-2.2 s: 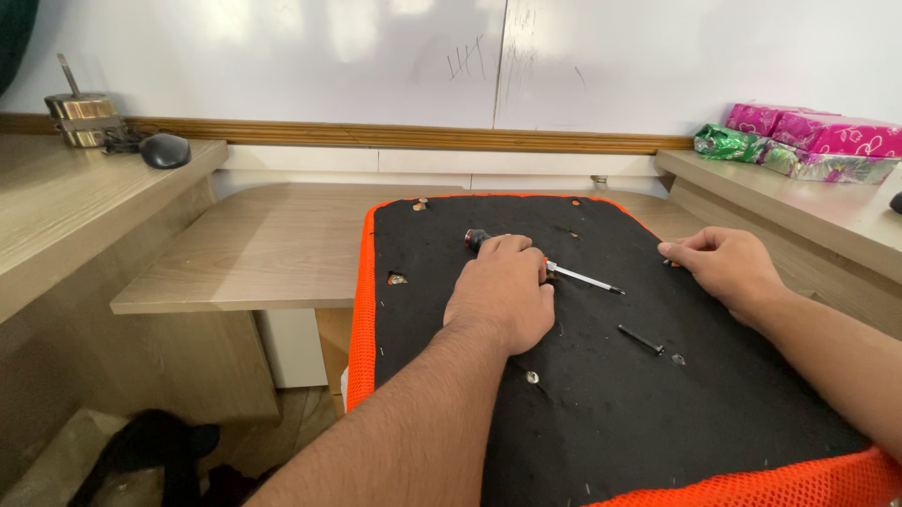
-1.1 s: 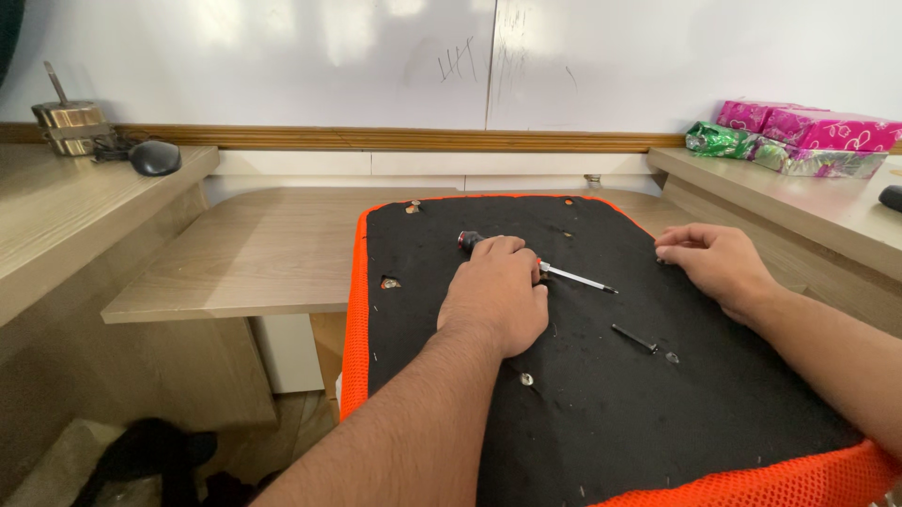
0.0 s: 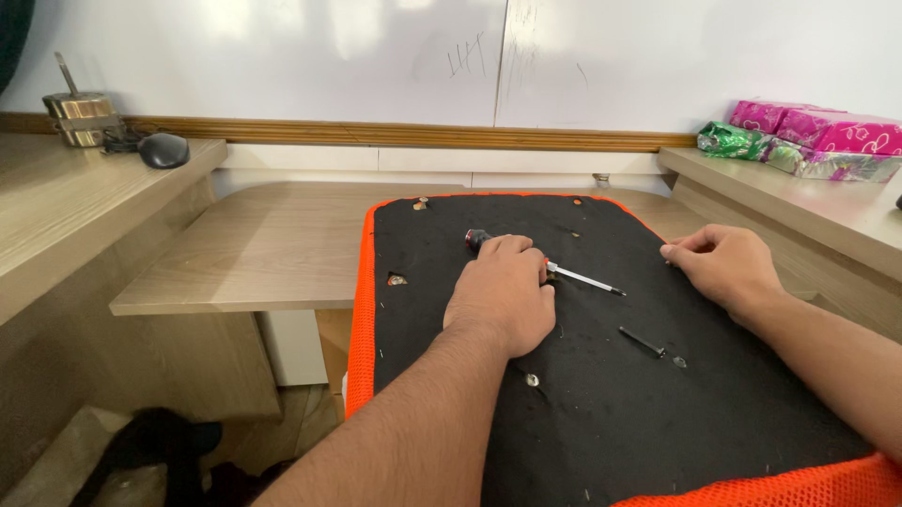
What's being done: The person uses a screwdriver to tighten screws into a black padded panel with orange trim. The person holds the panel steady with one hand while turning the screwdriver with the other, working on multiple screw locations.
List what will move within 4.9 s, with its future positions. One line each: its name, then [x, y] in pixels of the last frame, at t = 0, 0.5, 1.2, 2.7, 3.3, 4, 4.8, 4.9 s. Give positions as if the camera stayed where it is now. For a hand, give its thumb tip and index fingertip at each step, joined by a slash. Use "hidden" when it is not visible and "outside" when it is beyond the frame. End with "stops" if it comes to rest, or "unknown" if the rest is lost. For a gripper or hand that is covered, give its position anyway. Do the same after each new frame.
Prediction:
right hand: [673, 254]/[685, 261] [669, 252]/[681, 261] [671, 253]/[682, 264] [671, 249]/[666, 249] [671, 251]/[667, 254] stops

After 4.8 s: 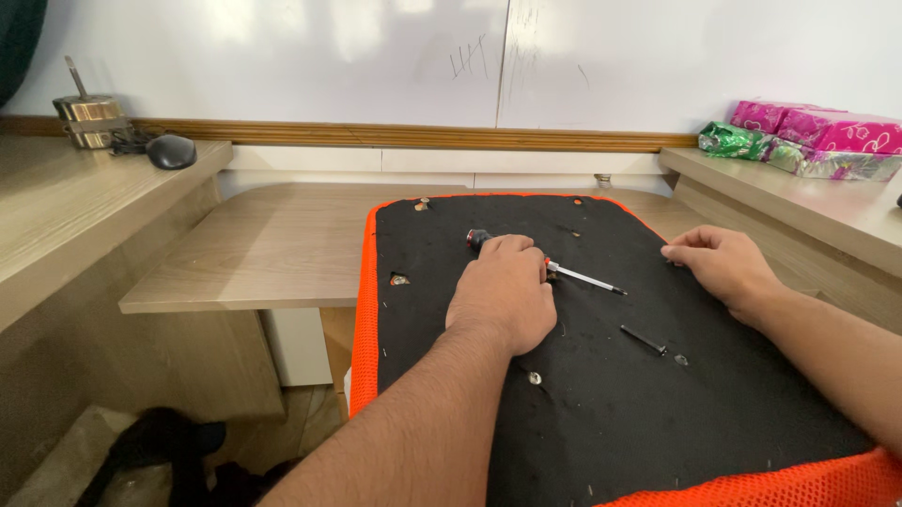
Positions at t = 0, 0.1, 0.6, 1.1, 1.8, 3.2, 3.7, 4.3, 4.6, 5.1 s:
red and black screwdriver: [545, 265] [545, 265] [545, 265] [545, 265] [545, 265] [545, 265] [545, 265] [557, 248] [620, 198] [670, 189]
left hand: [541, 287]/[539, 278] [540, 288]/[537, 278] [541, 290]/[537, 278] [543, 289]/[538, 276] [541, 289]/[537, 278] [540, 289]/[536, 275] [538, 290]/[535, 274] [513, 275]/[499, 269] [507, 279]/[502, 271] [512, 263]/[507, 250]
right hand: [665, 250]/[667, 254] [664, 251]/[669, 256] [668, 251]/[668, 255] [668, 253]/[669, 255] [668, 255]/[683, 265] [666, 252]/[668, 254] [646, 238]/[646, 231] [588, 252]/[591, 260] [654, 211]/[642, 218] [648, 214]/[649, 211]

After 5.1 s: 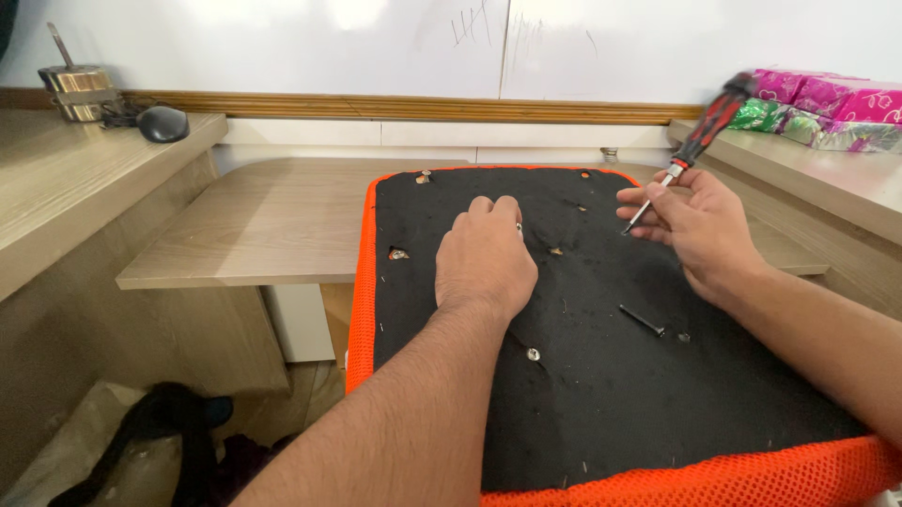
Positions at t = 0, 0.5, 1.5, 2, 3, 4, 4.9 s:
red and black screwdriver: [682, 161] [683, 175] [689, 177] [697, 175] [689, 170] [690, 171] [699, 170]
short silver screw: [519, 227] [496, 203] [512, 229] [512, 226] [512, 218] [511, 222] [509, 229]
left hand: [515, 238]/[510, 224] [499, 208]/[493, 209] [510, 234]/[504, 234] [512, 233]/[500, 233] [514, 221]/[508, 222] [510, 224]/[503, 230] [509, 232]/[498, 233]
right hand: [658, 188]/[658, 184] [648, 191]/[645, 193] [651, 190]/[648, 193] [657, 188]/[651, 190] [650, 194]/[642, 199] [645, 204]/[637, 209] [652, 198]/[641, 199]

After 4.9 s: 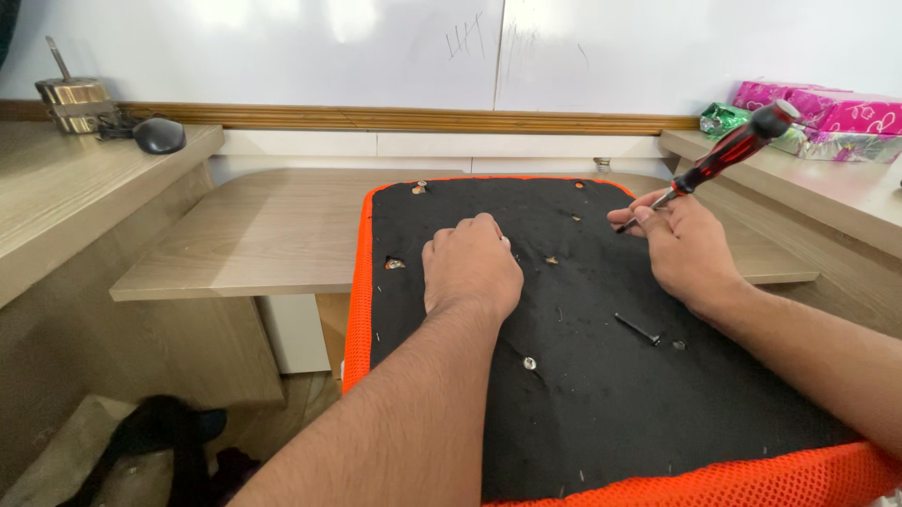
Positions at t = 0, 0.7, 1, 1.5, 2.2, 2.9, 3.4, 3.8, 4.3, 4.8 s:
red and black screwdriver: [689, 180] [685, 185] [677, 184] [679, 179] [580, 244] [563, 263] [563, 263] [563, 263] [599, 223] [768, 184]
short silver screw: [505, 239] hidden hidden hidden hidden hidden [615, 228] [625, 241] [640, 259] [657, 280]
left hand: [504, 243]/[494, 244] [498, 243]/[494, 245] [498, 246]/[494, 246] [501, 236]/[497, 238] [516, 247]/[512, 242] [549, 248]/[547, 245] [567, 270]/[546, 250] [556, 276]/[547, 251] [549, 273]/[533, 220] [549, 278]/[531, 239]
right hand: [644, 208]/[634, 209] [640, 213]/[632, 216] [638, 215]/[631, 221] [640, 215]/[636, 215] [598, 257]/[599, 248] [572, 256]/[562, 244] [627, 227]/[626, 219] [610, 239]/[604, 223] [608, 233]/[609, 235] [733, 197]/[735, 191]

